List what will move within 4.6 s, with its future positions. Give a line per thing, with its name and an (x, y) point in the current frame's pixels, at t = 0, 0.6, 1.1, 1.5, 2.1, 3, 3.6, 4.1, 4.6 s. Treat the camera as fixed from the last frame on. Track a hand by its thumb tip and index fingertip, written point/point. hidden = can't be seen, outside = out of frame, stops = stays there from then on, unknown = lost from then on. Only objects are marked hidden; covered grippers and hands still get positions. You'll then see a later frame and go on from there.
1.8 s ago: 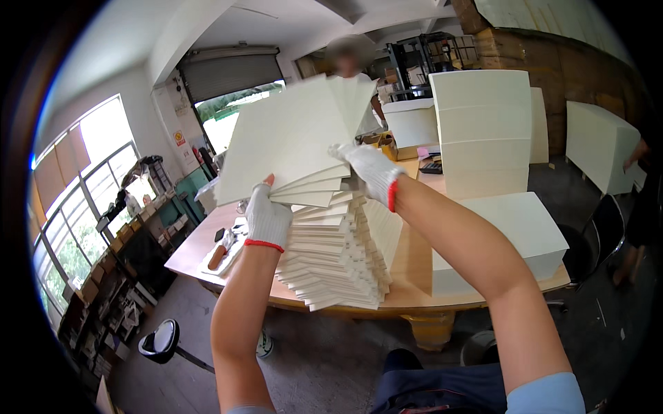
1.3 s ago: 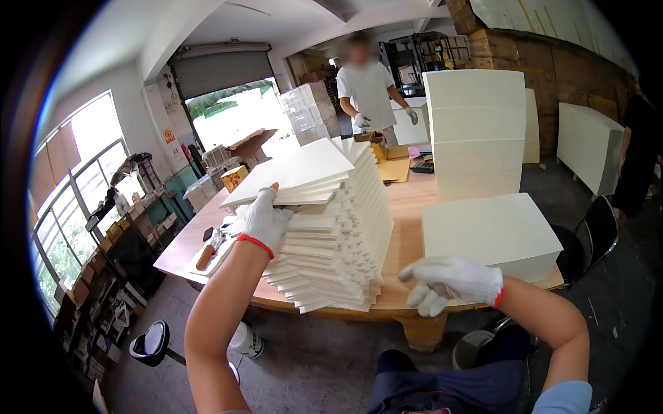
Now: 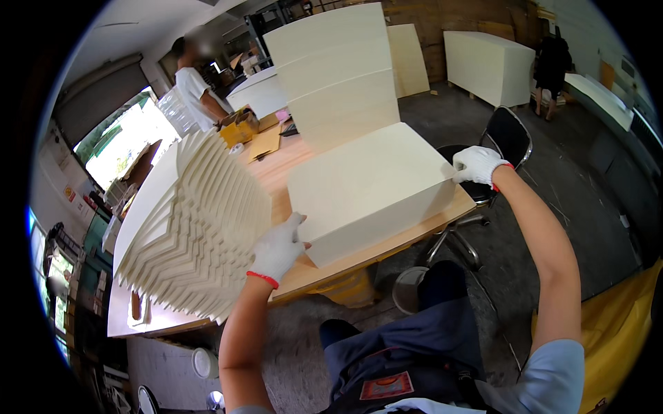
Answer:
left hand: (307, 248)/(301, 218) (356, 139)/(347, 125) (375, 135)/(369, 136) (386, 139)/(386, 130) (410, 172)/(420, 163) (419, 181)/(419, 169) (418, 173)/(420, 164) (421, 179)/(420, 168) (421, 181)/(420, 169)
right hand: (456, 182)/(461, 172) (455, 187)/(460, 179) (454, 189)/(459, 181) (448, 179)/(454, 184) (437, 144)/(441, 165) (442, 148)/(443, 160) stops

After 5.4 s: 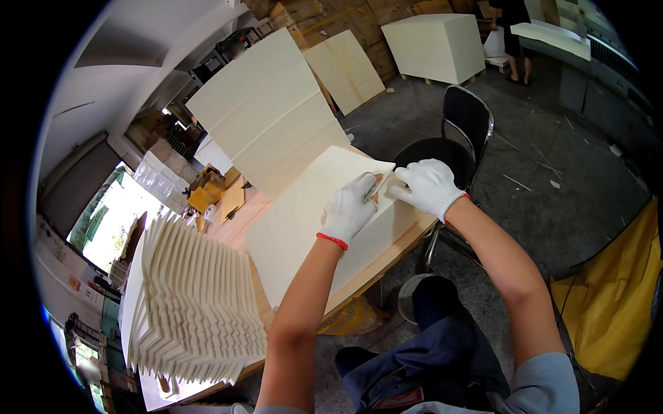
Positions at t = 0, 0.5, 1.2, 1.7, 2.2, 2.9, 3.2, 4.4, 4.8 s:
right hand: (391, 188)/(404, 179) (389, 165)/(393, 176) (389, 167)/(394, 174) (389, 167)/(395, 174) (390, 167)/(395, 175) (394, 193)/(409, 189) (389, 187)/(399, 179) (390, 170)/(397, 177) (390, 171)/(396, 175)

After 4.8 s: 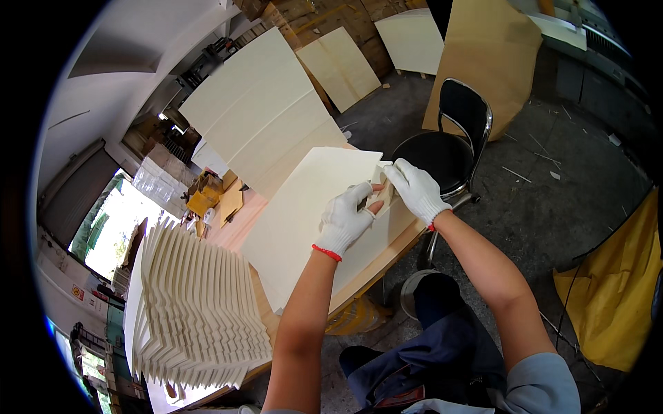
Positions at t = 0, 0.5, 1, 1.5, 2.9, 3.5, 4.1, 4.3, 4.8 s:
left hand: (379, 204)/(377, 187) (378, 205)/(377, 190) (377, 211)/(383, 189) (376, 195)/(373, 181) (375, 203)/(376, 188) (372, 200)/(377, 187) (382, 206)/(383, 187) (379, 205)/(385, 184) (354, 279)/(349, 265)
right hand: (387, 168)/(394, 172) (389, 168)/(395, 173) (400, 170)/(408, 173) (389, 186)/(402, 180) (387, 173)/(394, 174) (388, 171)/(395, 176) (390, 169)/(396, 175) (398, 162)/(406, 169) (346, 210)/(342, 210)

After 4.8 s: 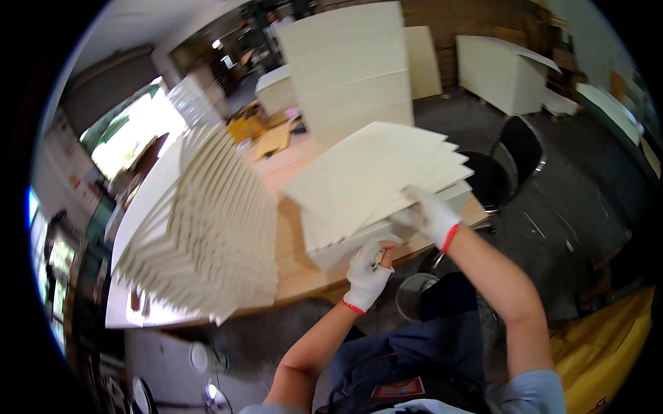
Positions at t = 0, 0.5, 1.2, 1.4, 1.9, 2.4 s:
fanned batch of cream paper sheets: (373, 178) (406, 227) (115, 140) (127, 166) (147, 182) (148, 182)
left hand: (392, 249)/(392, 234) (347, 263)/(365, 258) (119, 216)/(112, 199) (125, 200)/(123, 194) (131, 203)/(136, 202) (146, 208)/(142, 204)
right hand: (406, 185)/(399, 184) (478, 233)/(467, 229) (158, 163)/(167, 165) (154, 154)/(162, 160) (297, 200)/(292, 211) (345, 233)/(337, 243)

